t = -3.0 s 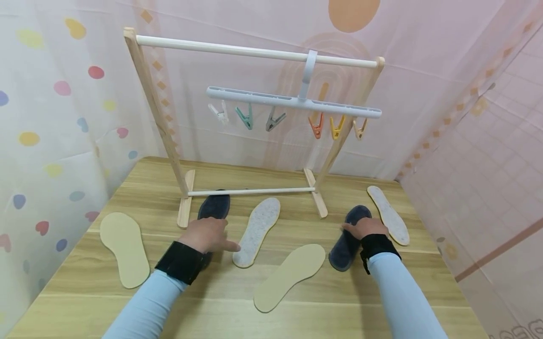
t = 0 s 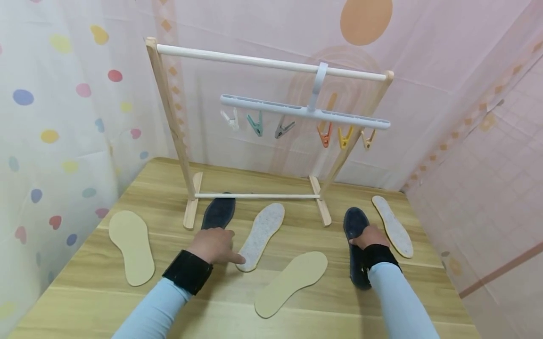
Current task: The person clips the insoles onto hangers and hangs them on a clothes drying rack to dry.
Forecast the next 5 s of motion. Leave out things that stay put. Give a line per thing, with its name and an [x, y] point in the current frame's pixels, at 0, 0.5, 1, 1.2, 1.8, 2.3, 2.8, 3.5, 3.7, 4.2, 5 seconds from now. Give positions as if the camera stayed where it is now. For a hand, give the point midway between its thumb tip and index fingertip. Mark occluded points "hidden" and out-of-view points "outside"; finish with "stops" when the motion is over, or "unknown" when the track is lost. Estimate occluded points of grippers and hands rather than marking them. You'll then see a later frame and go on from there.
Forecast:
dark navy insole: [357, 249] [357, 248] [356, 247] [355, 246] [355, 242] [356, 241] [357, 239] [345, 233] [343, 231] [333, 229] [319, 222]
left hand: [225, 253] [223, 250] [218, 251] [217, 246] [217, 240] [219, 239] [220, 235] [218, 229] [218, 227] stops
right hand: [349, 235] [347, 234] [348, 233] [348, 231] [347, 228] [347, 227] [348, 225] [337, 219] [335, 218] [325, 216] [313, 213]

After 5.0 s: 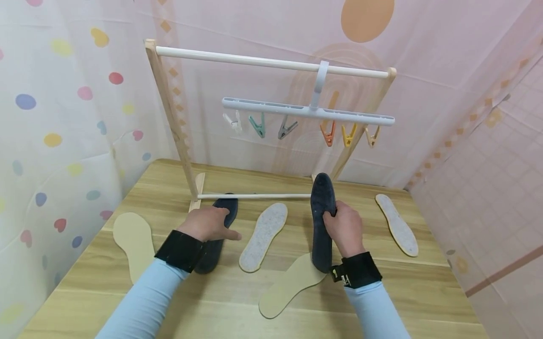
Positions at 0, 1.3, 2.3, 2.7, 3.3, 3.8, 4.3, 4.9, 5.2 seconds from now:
dark navy insole: [322, 222] [312, 206] [304, 203] [298, 202] [297, 201] [290, 198] stops
left hand: [222, 224] [222, 213] [221, 195] [219, 185] [220, 166] [217, 149] [216, 137] [217, 118] [218, 117]
right hand: [316, 213] [304, 200] [297, 198] [291, 197] [289, 195] [282, 194] stops

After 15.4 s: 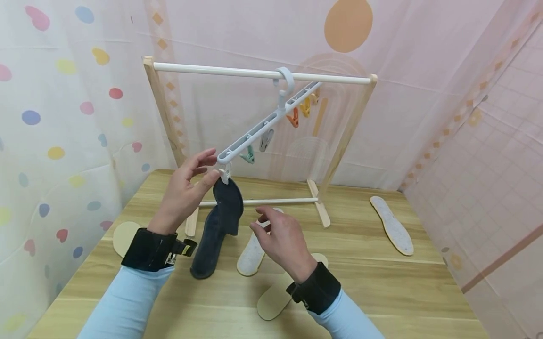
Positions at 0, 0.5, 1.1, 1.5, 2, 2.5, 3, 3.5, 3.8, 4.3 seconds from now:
left hand: [207, 161] [194, 167] [193, 176] [197, 182] [196, 185] [198, 195] [200, 207] [199, 219] [195, 226] [194, 234]
right hand: [242, 217] [244, 218] [250, 217] [254, 219] [258, 221] [270, 221] [284, 224] [303, 229] [314, 231] [333, 233]

